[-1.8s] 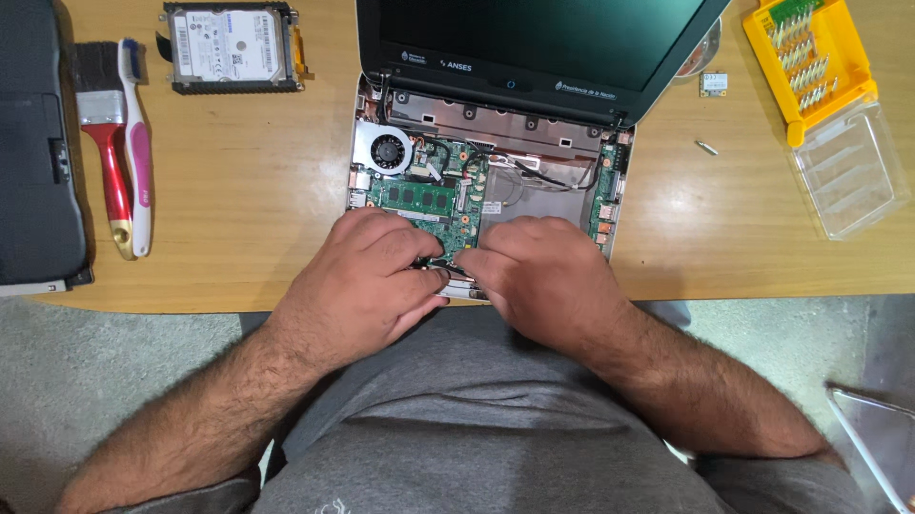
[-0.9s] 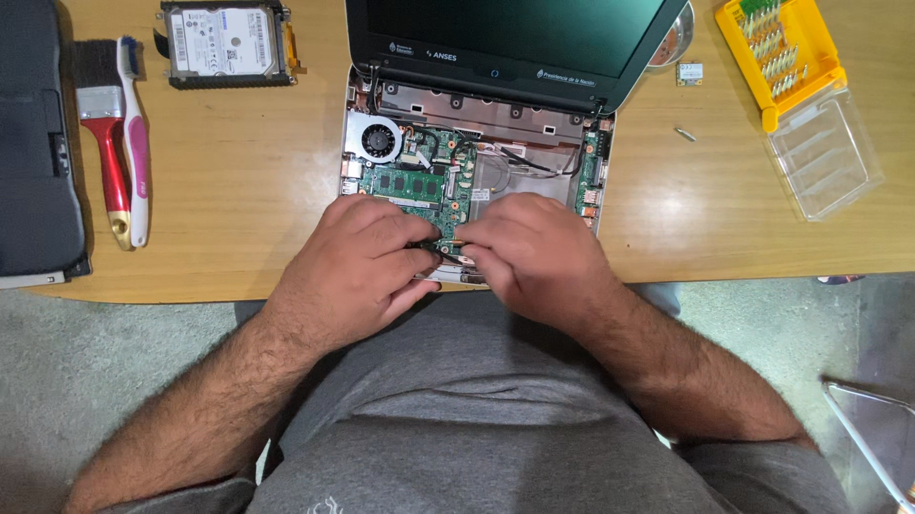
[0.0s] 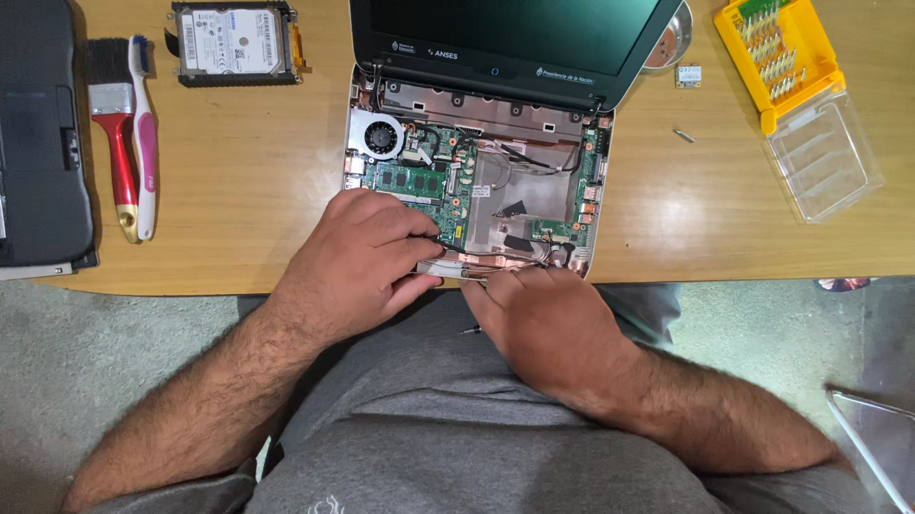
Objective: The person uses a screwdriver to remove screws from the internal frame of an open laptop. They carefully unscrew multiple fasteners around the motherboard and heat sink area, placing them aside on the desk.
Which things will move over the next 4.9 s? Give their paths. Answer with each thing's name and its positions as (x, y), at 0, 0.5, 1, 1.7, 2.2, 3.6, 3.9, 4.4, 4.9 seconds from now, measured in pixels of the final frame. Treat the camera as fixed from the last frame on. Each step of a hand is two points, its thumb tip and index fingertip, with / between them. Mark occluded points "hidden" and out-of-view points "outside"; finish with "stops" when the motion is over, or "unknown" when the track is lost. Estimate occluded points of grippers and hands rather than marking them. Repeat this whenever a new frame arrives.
orange-handled screwdriver: (480, 328) (562, 285) (576, 258) (595, 269) (577, 273) (610, 281) (622, 252) (634, 228) (624, 230)
thin gray and black ribbon cable: (465, 253) (473, 248) (473, 258) (480, 263) (461, 268) (196, 132) stops
left hand: (437, 281)/(435, 252) (444, 274)/(443, 248) (423, 262)/(428, 264) (441, 273)/(441, 246) (422, 287)/(433, 285) (330, 215)/(318, 195) (361, 217)/(356, 183) (358, 219)/(353, 199) (369, 201)/(358, 160)
right hand: (493, 307)/(475, 291) (540, 284)/(532, 278) (540, 256)/(552, 212) (565, 270)/(565, 260) (542, 285)/(545, 244) (576, 287)/(575, 269) (586, 251)/(593, 238) (600, 225)/(606, 214) (596, 222)/(601, 213)

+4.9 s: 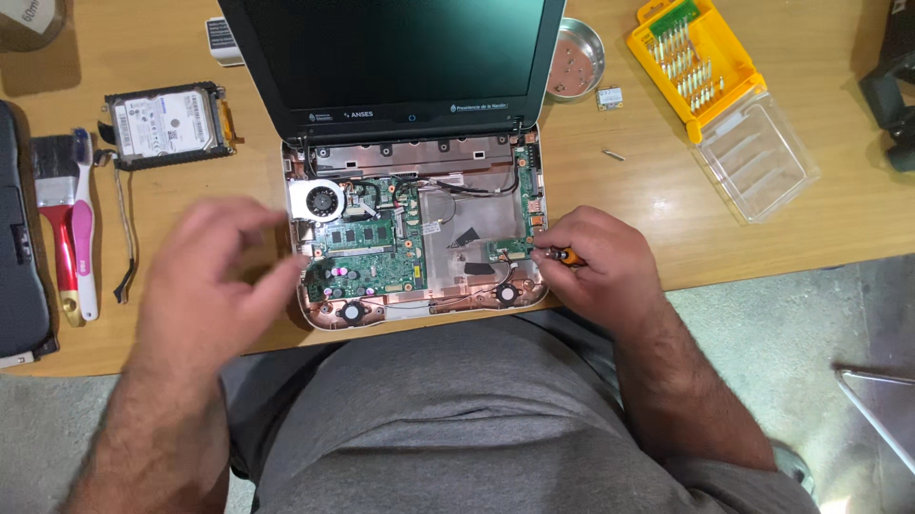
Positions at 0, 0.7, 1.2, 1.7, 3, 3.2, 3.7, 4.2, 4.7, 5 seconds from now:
orange-handled screwdriver: (562, 256) (552, 260) (556, 258) (577, 247) (583, 251) (574, 248) (532, 245) stops
left hand: (303, 260)/(289, 222) (284, 98)/(269, 51) (280, 106)/(265, 73) (300, 133)/(286, 120) (487, 255)/(480, 246) (476, 255)/(464, 241) (470, 267)/(470, 253) (483, 266)/(474, 253) stops
right hand: (535, 250)/(538, 241) (549, 262)/(532, 247) (549, 258)/(530, 242) (547, 245)/(546, 233) (562, 257)/(558, 238) (554, 248)/(551, 238) (531, 246)/(537, 246) (523, 244)/(531, 242) stops

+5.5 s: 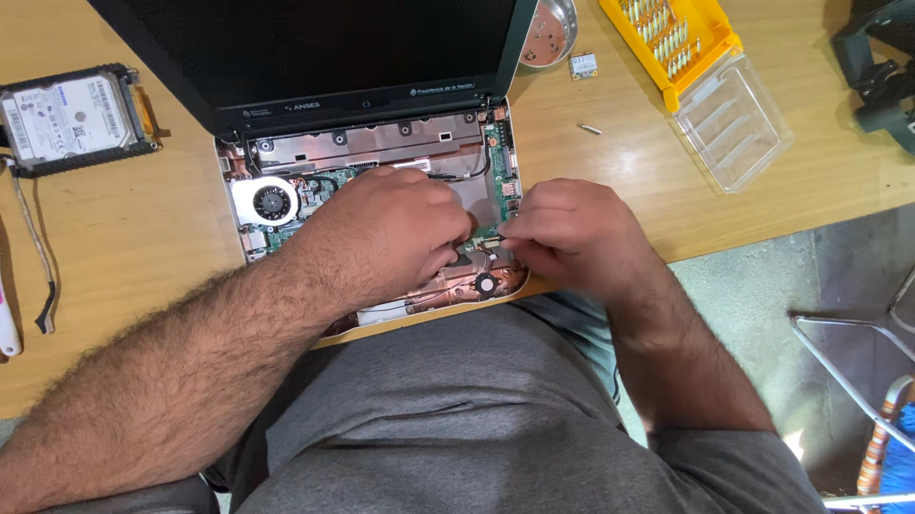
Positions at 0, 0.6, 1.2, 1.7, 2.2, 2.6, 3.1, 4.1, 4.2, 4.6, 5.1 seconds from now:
orange-handled screwdriver: (508, 238) (541, 231) (533, 243) (502, 245) (498, 245) (497, 245) (497, 246) (495, 246) (496, 246) (497, 247) (545, 229)
right hand: (503, 232)/(505, 235) (510, 231)/(509, 225) (507, 245)/(509, 236) (503, 240)/(514, 243) (497, 243)/(506, 241) (501, 243)/(506, 244) (502, 244)/(505, 245) (497, 242)/(503, 242) (497, 244)/(503, 245) (498, 243)/(500, 243) (517, 230)/(518, 219)

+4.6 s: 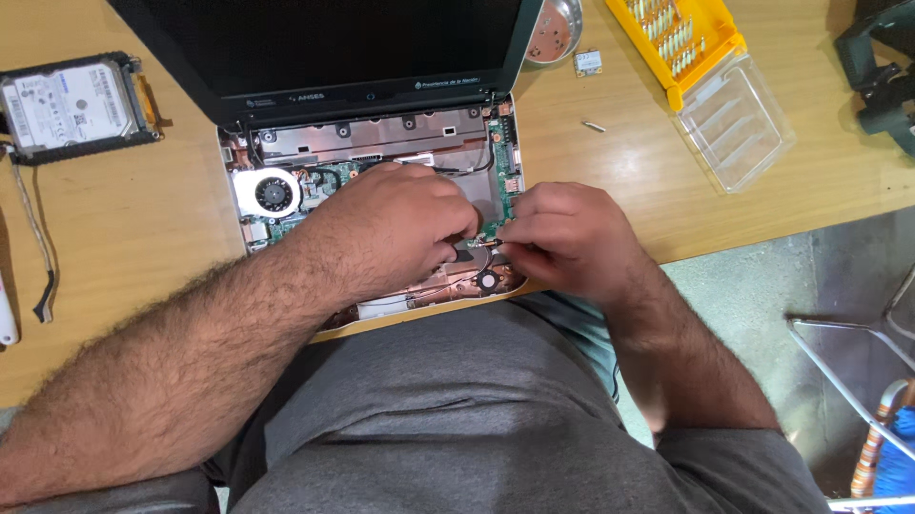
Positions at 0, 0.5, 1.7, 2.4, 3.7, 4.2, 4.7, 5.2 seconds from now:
orange-handled screwdriver: (500, 243) (549, 225) (577, 205) (574, 207) (566, 210) stops
left hand: (451, 250)/(463, 230) (455, 259)/(464, 242) (465, 250)/(462, 230) (244, 143)/(228, 143) (359, 218)/(350, 182) (362, 175)/(351, 174) (292, 134)/(289, 124) (276, 208)/(302, 182)
right hand: (501, 239)/(504, 239) (521, 226)/(523, 214) (550, 197)/(551, 187) (547, 202)/(552, 191) (543, 204)/(545, 197) (537, 212)/(537, 201) stops

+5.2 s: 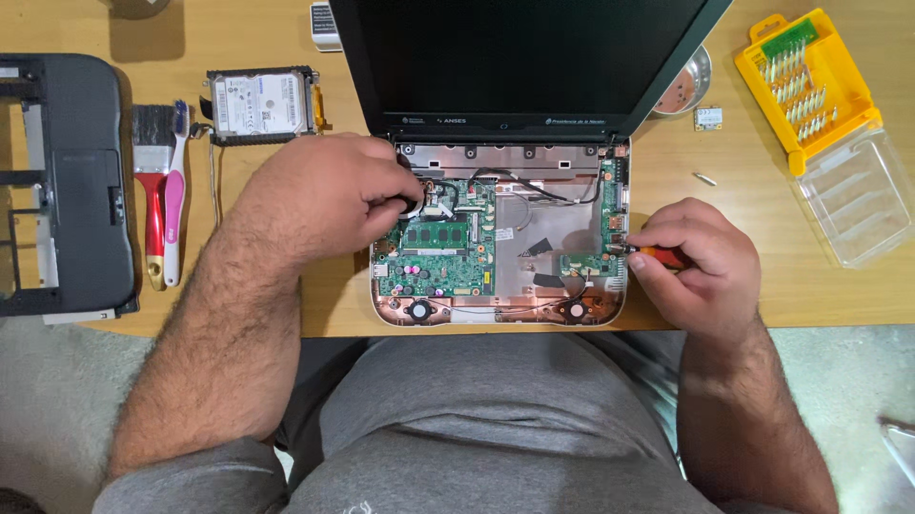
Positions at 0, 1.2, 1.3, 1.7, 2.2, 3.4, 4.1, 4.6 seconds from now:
orange-handled screwdriver: (659, 256) (458, 214) (455, 216) (453, 218) (453, 218) (456, 189) (466, 215) (466, 208)
left hand: (396, 210)/(421, 192) (373, 149)/(339, 125) (381, 156)/(353, 114) (385, 171)/(354, 148) (394, 167)/(359, 151) (399, 168)/(360, 154) (397, 168)/(368, 138) (398, 170)/(363, 148)
right hand: (629, 251)/(632, 239) (464, 213)/(462, 207) (461, 216)/(463, 211) (464, 212)/(476, 219) (460, 217)/(459, 214) (476, 200)/(454, 210) (453, 237)/(432, 208) (449, 222)/(438, 202)

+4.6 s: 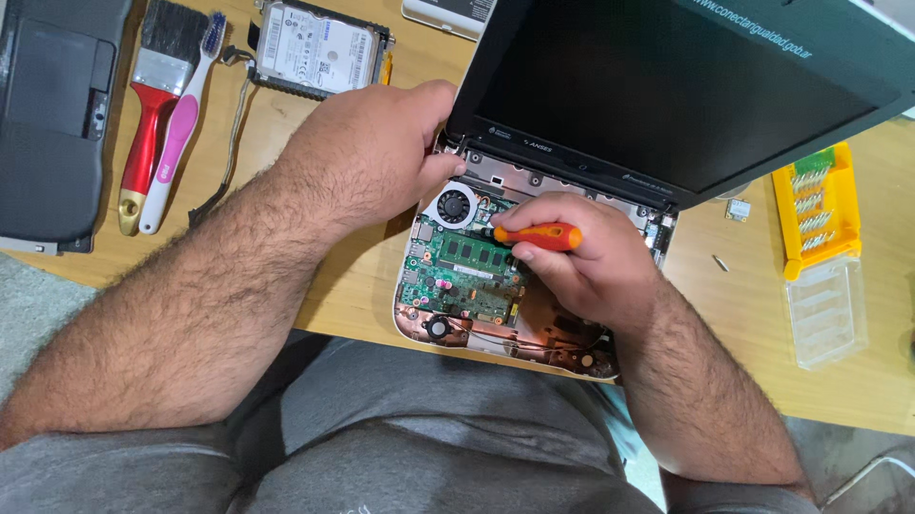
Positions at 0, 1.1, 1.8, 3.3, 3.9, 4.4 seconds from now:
orange-handled screwdriver: (536, 237) (536, 236) (551, 226) (549, 228) (606, 216) (644, 210)
left hand: (457, 169)/(428, 134) (458, 168)/(432, 127) (459, 168)/(426, 131) (456, 167)/(426, 138) (466, 167)/(436, 127) (465, 249)/(457, 241)
right hand: (516, 247)/(505, 221) (514, 245)/(508, 223) (529, 231)/(522, 214) (527, 233)/(517, 221) (585, 220)/(571, 209) (623, 209)/(611, 193)

